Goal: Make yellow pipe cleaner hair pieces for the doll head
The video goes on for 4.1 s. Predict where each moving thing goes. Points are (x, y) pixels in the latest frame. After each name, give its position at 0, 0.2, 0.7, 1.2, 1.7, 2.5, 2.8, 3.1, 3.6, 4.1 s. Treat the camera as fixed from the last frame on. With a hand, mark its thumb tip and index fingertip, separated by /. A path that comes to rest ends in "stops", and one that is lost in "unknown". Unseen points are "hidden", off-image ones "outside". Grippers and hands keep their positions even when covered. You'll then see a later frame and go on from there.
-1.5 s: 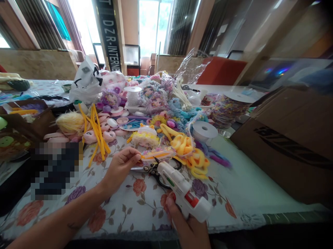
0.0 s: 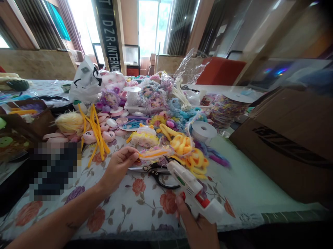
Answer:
white hot glue gun: (194, 190) (191, 191) (200, 190) (196, 187) (200, 189) (202, 188) (199, 189) stops
right hand: (177, 196)/(178, 208) (176, 197)/(177, 212) (184, 193)/(183, 205) (179, 191)/(180, 206) (181, 193)/(181, 197) (183, 192)/(185, 211) (181, 192)/(185, 211) (183, 193)/(185, 210) (182, 193)/(184, 210) (182, 193)/(183, 212)

